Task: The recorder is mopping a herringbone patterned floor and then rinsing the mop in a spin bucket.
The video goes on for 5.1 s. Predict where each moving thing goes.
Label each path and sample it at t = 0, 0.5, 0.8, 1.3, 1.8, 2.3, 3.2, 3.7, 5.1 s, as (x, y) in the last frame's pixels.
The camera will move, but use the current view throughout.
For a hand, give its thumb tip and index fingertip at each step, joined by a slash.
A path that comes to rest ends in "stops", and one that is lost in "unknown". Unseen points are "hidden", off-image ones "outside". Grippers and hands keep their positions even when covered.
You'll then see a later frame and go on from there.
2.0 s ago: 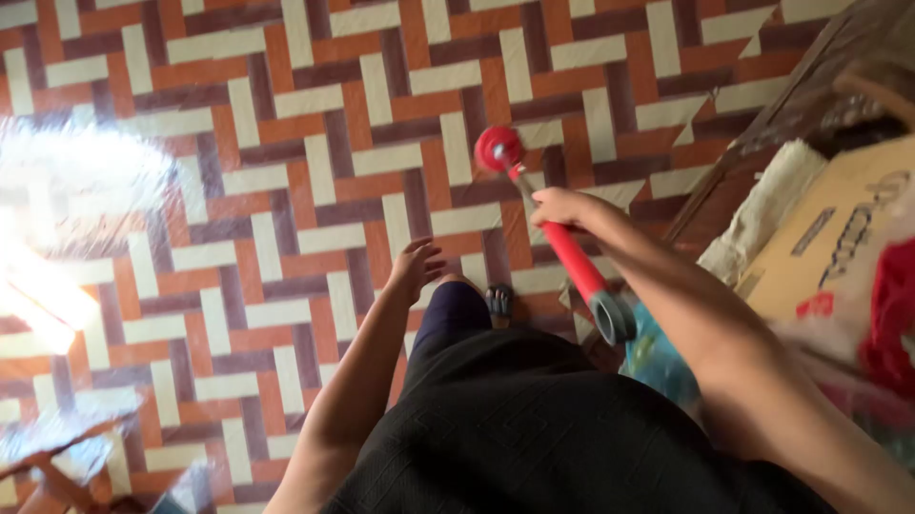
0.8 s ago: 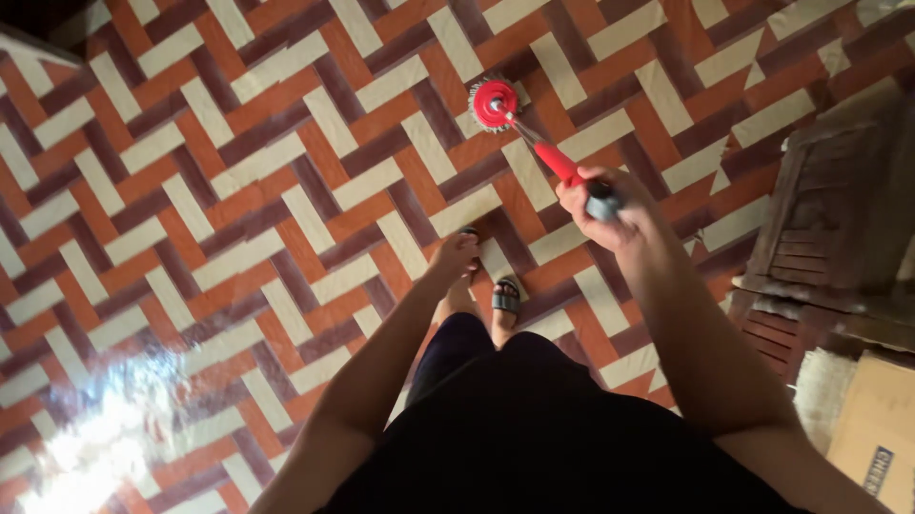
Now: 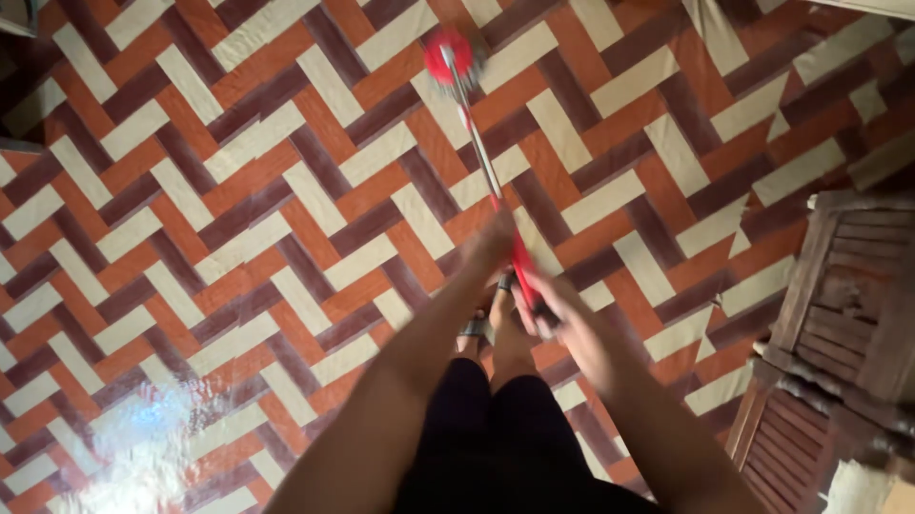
red spin mop: (489, 178) (542, 205) (537, 191) (525, 94) (542, 136) (580, 198) (665, 176) (720, 214) (879, 212)
left hand: (505, 233)/(502, 205) (563, 280)/(565, 256) (555, 273)/(555, 254) (524, 167)/(526, 152) (536, 205)/(545, 182) (578, 268)/(584, 261) (648, 258)/(652, 241) (691, 287)/(702, 271) (859, 299)/(864, 270)
right hand: (525, 266)/(519, 295) (603, 329)/(578, 342) (580, 323)/(568, 315) (547, 209)/(529, 204) (553, 254)/(521, 272) (582, 339)/(567, 330) (655, 285)/(635, 278) (710, 328)/(687, 319) (865, 324)/(841, 312)

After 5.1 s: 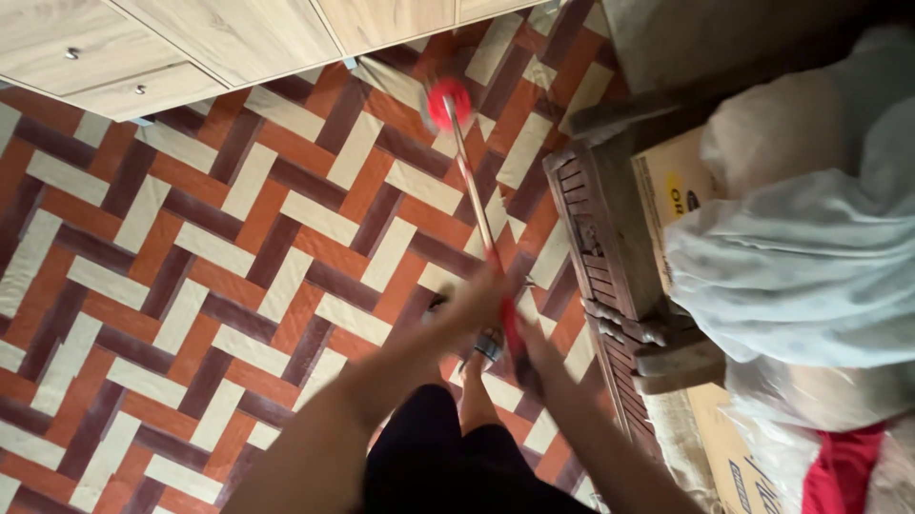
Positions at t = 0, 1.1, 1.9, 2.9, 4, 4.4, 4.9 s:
red spin mop: (485, 228) (476, 257) (500, 122) (521, 117) (436, 197) (505, 102) (436, 260)
left hand: (508, 303)/(504, 275) (406, 343)/(412, 328) (349, 296)/(349, 290) (346, 246)/(364, 233) (350, 258)/(349, 255) (342, 274)/(342, 268) (337, 322)/(339, 311)
right hand: (522, 320)/(508, 316) (484, 322)/(462, 341) (496, 178)/(482, 191) (498, 168)/(484, 172) (420, 259)/(389, 275) (498, 161)/(477, 172) (441, 329)/(421, 339)

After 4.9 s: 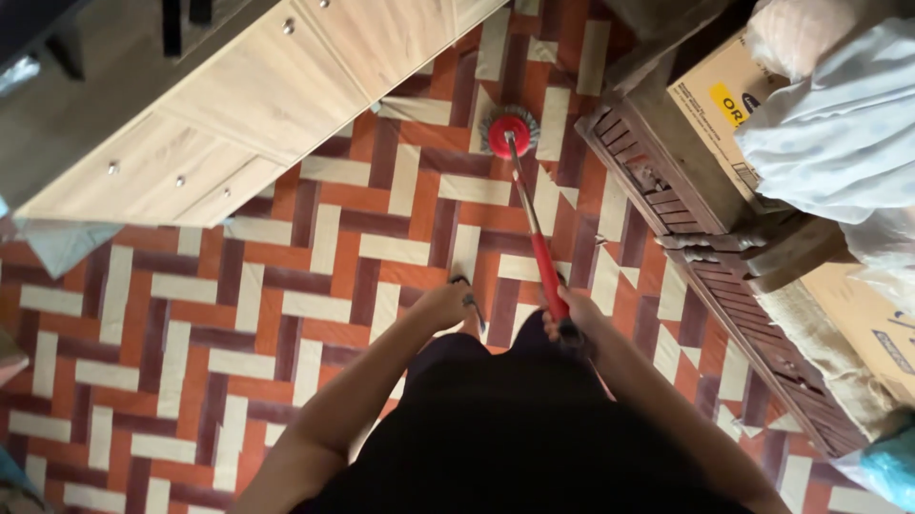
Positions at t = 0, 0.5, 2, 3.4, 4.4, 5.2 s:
red spin mop: (535, 226) (585, 251) (768, 398) (816, 457) (704, 504) outside
left hand: (471, 307)/(467, 298) (524, 337)/(515, 324) outside/(745, 497) outside outside/(608, 511) outside
right hand: (561, 282)/(546, 297) (613, 311)/(613, 280) (826, 475)/(820, 435) outside/(908, 499) outside outside

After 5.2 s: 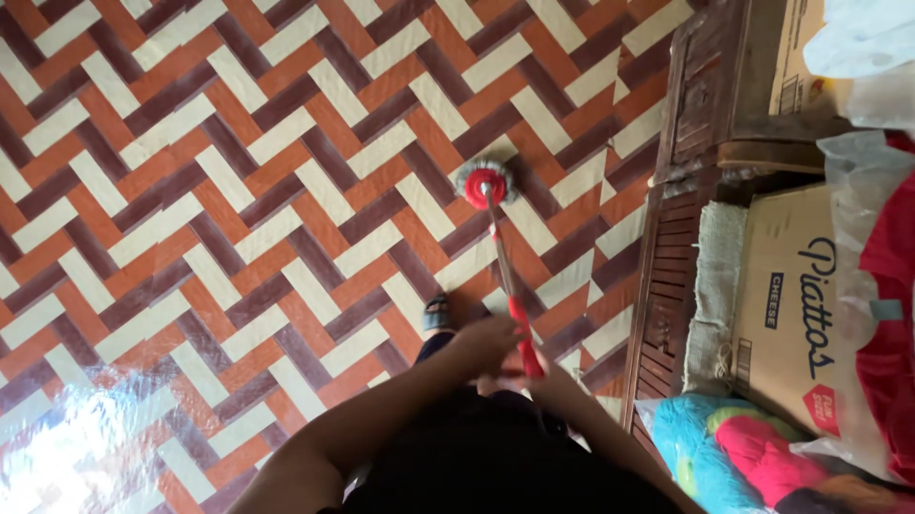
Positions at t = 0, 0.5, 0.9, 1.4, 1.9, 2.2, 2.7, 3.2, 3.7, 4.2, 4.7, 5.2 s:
red spin mop: (508, 278) (458, 139) (416, 221) (381, 160) (365, 264) (352, 248) (277, 159) (250, 229) (220, 193) (212, 228) (151, 177) (141, 151)
left hand: (518, 375)/(529, 329) (460, 244)/(461, 208) (324, 277)/(328, 272) (341, 252)/(347, 249) (288, 315)/(289, 318) (289, 315)/(293, 313) (221, 288)/(225, 282) (204, 284)/(210, 278) (197, 333)/(203, 330) (251, 286)/(251, 273) (190, 221)/(186, 215) (184, 196)/(188, 185)
right hand: (523, 349)/(507, 336) (461, 228)/(471, 196) (419, 350)/(440, 300) (380, 251)/(402, 204) (375, 382)/(392, 327) (366, 350)/(377, 302) (286, 243)/(300, 203) (268, 339)/(280, 288) (239, 278)/(247, 232) (206, 319)/(224, 288) (149, 245)/(147, 258) (148, 221)/(152, 229)

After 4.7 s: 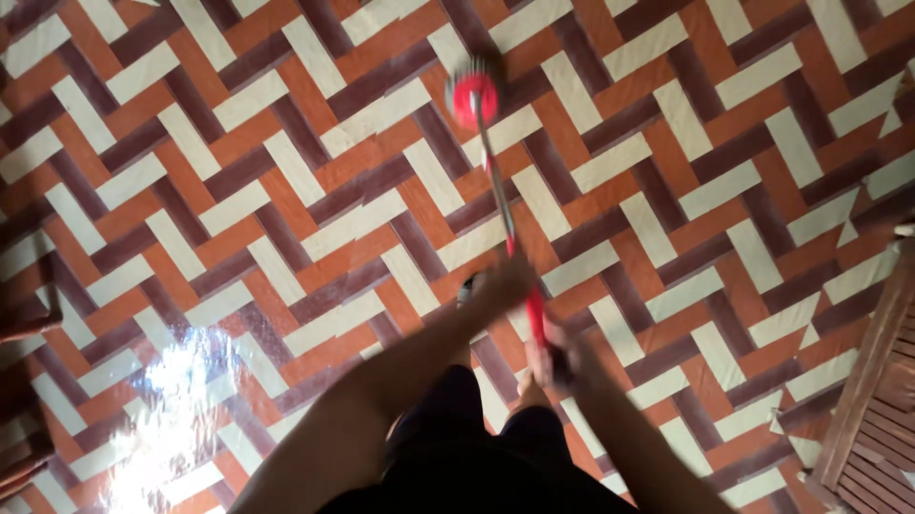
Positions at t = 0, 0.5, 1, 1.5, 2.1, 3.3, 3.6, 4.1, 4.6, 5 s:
red spin mop: (508, 226) (466, 183) (516, 265) (683, 433) outside outside outside outside outside outside
left hand: (526, 272)/(522, 264) (495, 233)/(485, 216) (528, 319)/(535, 305) (661, 475)/(667, 472) outside outside outside outside outside outside
right hand: (549, 319)/(536, 330) (509, 278)/(500, 282) (542, 361)/(530, 363) outside/(663, 510) outside outside outside outside outside outside

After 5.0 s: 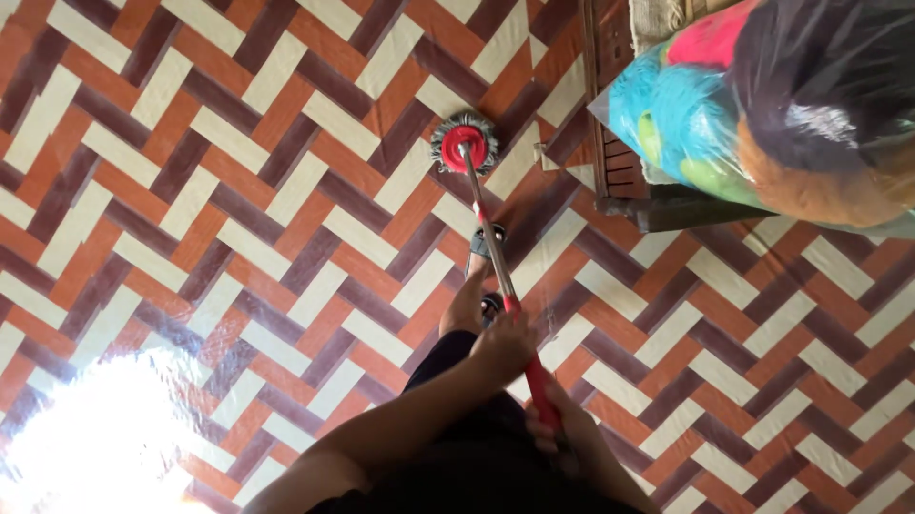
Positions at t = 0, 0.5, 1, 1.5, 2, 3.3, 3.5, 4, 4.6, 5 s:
red spin mop: (508, 286) (476, 204) (420, 218) (333, 234) (300, 185) (235, 317) (199, 359) (112, 202) (88, 368) (55, 252)
left hand: (526, 346)/(524, 336) (499, 256)/(496, 255) (455, 262)/(452, 259) (366, 301)/(361, 295) (350, 219)/(348, 211) (270, 363)/(271, 358) (228, 428)/(224, 415) (164, 247)/(168, 239) (84, 424)/(81, 408) (118, 287)/(118, 274)
right hand: (553, 379)/(534, 392) (517, 283)/(506, 305) (465, 292)/(448, 308) (360, 325)/(349, 350) (312, 253)/(306, 262) (266, 411)/(255, 427) (227, 464)/(229, 448) (131, 265)/(127, 263) (132, 462)/(137, 449) (90, 310)/(74, 325)

